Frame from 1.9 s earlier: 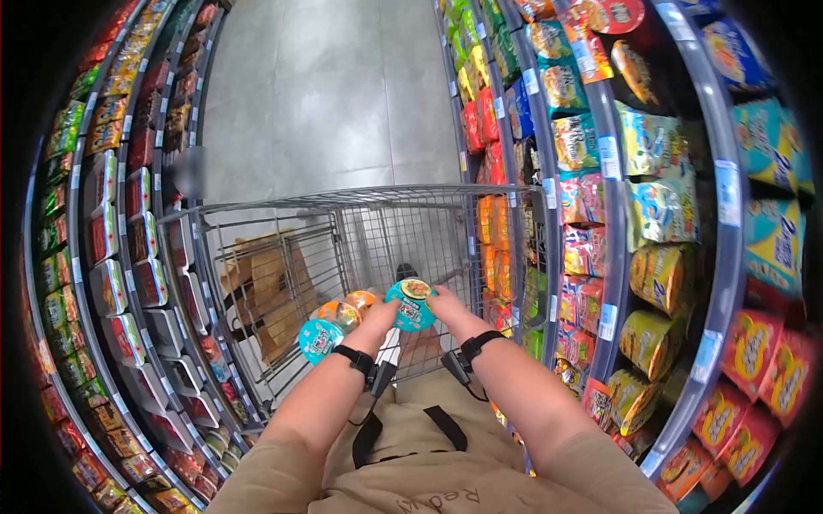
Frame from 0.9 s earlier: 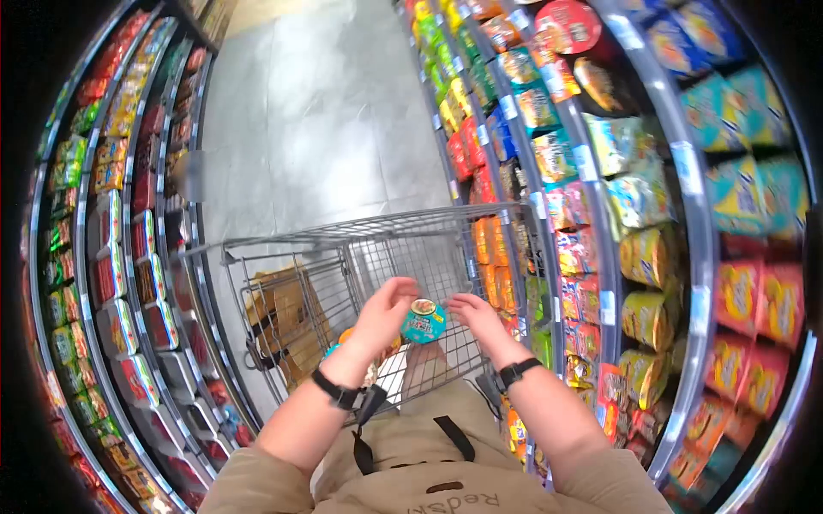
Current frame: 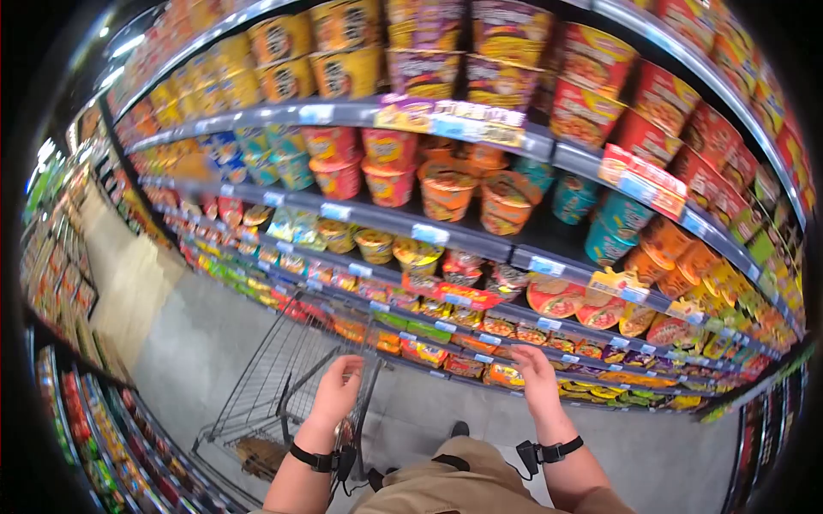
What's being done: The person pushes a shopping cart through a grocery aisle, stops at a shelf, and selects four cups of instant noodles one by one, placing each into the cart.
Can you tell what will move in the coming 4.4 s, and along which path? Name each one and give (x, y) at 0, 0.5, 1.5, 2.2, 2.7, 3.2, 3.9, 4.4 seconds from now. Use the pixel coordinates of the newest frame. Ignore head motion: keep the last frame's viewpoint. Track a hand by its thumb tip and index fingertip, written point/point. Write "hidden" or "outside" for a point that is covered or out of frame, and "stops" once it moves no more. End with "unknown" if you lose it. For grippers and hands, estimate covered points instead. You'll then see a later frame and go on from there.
orange instant noodle cup: (509, 203) (509, 203) (508, 207) (530, 207) (456, 266) (319, 379) (281, 410) (327, 398)
left hand: (359, 373)/(359, 361) (506, 269)/(506, 240) (494, 212)/(483, 176) (519, 232)/(495, 188) (452, 301)/(414, 262) (321, 410)/(278, 388) (280, 430)/(270, 427) (326, 408)/(327, 409)
right hand: (522, 366)/(516, 349) (622, 310)/(620, 286) (542, 226)/(552, 196) (560, 248)/(563, 208) (503, 300)/(492, 261) (365, 382)/(346, 355) (286, 397)/(282, 390) (317, 384)/(320, 385)

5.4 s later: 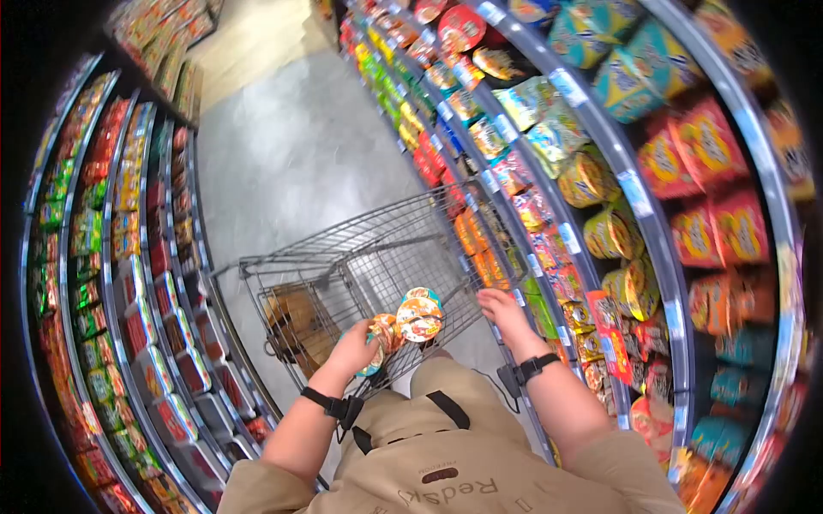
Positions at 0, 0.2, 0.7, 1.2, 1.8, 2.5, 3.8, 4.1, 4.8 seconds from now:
orange instant noodle cup: (714, 303) (714, 303) (714, 303) (714, 303) (714, 303) (712, 311) (589, 457) (468, 463) (400, 333)
left hand: (375, 338)/(370, 323) (373, 362)/(369, 347) (427, 397)/(430, 385) (566, 425)/(575, 414) (642, 378)/(656, 360) (700, 305)/(712, 270) (545, 494)/(556, 467) (433, 496)/(409, 469) (372, 351)/(371, 330)
right hand: (486, 299)/(480, 291) (508, 360)/(502, 351) (555, 455)/(553, 442) (612, 495)/(615, 484) (659, 459)/(669, 444) (710, 363)/(728, 337) (613, 483)/(621, 438) (526, 487)/(520, 436) (437, 339)/(430, 315)

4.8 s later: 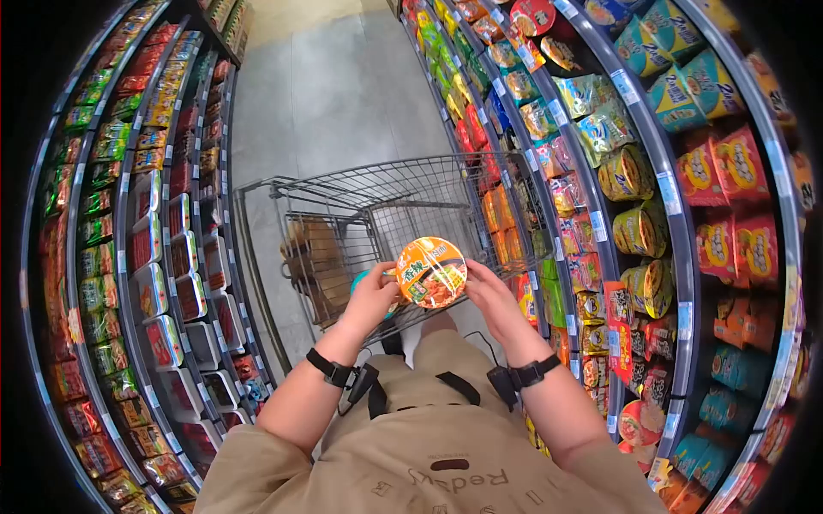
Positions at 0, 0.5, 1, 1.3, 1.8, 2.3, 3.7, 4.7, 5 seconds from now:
teal instant noodle cup: (361, 283) (361, 283) (379, 296) (380, 296) (380, 309) (500, 369) (667, 459) (686, 425) (701, 423)
left hand: (397, 286)/(399, 267) (424, 283)/(409, 266) (364, 271)/(359, 255) (366, 288)/(359, 276) (352, 303)/(351, 276) (460, 417)/(530, 352) (642, 488)/(684, 449) (693, 438)/(707, 422) (690, 434)/(726, 408)
right hand: (469, 282)/(463, 261) (462, 264)/(455, 261) (438, 242)/(434, 233) (385, 299)/(391, 287) (392, 308)/(395, 301) (545, 392)/(520, 378) (636, 510)/(664, 493) (684, 452)/(696, 442) (677, 471)/(693, 458)

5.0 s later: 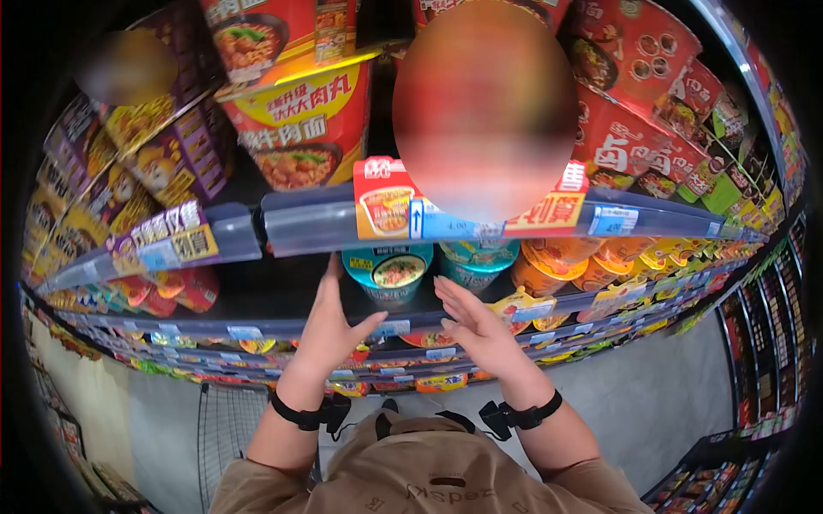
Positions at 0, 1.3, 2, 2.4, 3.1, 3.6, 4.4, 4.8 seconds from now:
orange instant noodle cup: (262, 482) (262, 482) (262, 482) (262, 482) (225, 486) outside (276, 496) (345, 435)
left hand: (377, 315)/(335, 252) outside outside (270, 502)/(263, 498) (234, 509)/(212, 491) outside outside/(256, 485) (349, 476)/(312, 423)
right hand: (444, 328)/(443, 281) (316, 508)/(307, 504) (250, 499)/(249, 491) (259, 470)/(266, 467) (229, 477)/(235, 477) outside/(208, 504) (298, 509)/(287, 476) (391, 459)/(375, 418)

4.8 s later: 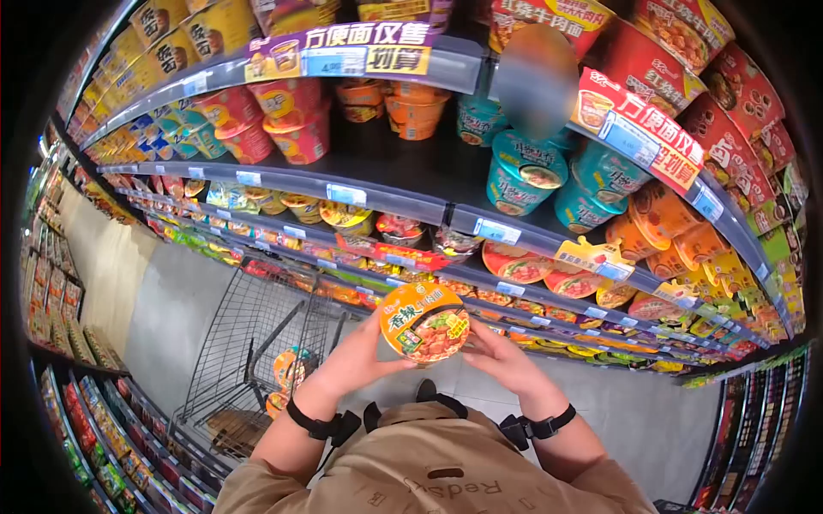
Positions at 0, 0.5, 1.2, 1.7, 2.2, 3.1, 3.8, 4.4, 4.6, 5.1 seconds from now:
orange instant noodle cup: (423, 323) (405, 224) (393, 184) (386, 162) (383, 148) stops
left hand: (415, 367)/(396, 299) (391, 276)/(359, 208) (362, 167)/(367, 148) (362, 178)/(358, 135) (345, 262)/(314, 213) (216, 463)/(197, 453) (193, 503)/(182, 496) (228, 426)/(224, 418) (257, 400)/(258, 398) (286, 385)/(286, 387)
right hand: (464, 359)/(460, 314) (462, 276)/(461, 217) (417, 179)/(419, 157) (424, 186)/(430, 151) (472, 270)/(457, 241) (308, 390)/(294, 385) (218, 441)/(219, 439) (251, 362)/(254, 363) (271, 354)/(279, 348) (283, 362)/(288, 359)

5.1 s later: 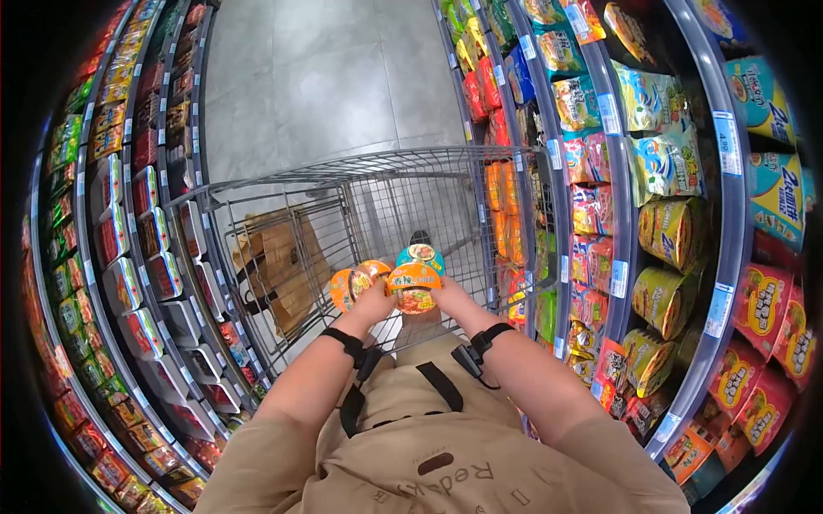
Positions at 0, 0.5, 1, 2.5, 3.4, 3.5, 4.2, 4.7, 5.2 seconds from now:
orange instant noodle cup: (414, 288) (348, 313) (233, 436) outside (659, 498) (661, 499) (665, 492) (671, 482) (667, 482)
left hand: (394, 297)/(385, 285) (327, 372)/(301, 307) (247, 457)/(203, 386) outside (634, 510)/(675, 484) outside/(676, 485) (643, 500)/(679, 473) (656, 488)/(687, 464) (661, 485)/(681, 473)
right hand: (428, 293)/(431, 283) (378, 307)/(378, 284) (280, 495)/(270, 442) outside outside/(648, 511) outside/(649, 510) outside/(647, 509) (634, 507)/(660, 495) (636, 503)/(660, 496)

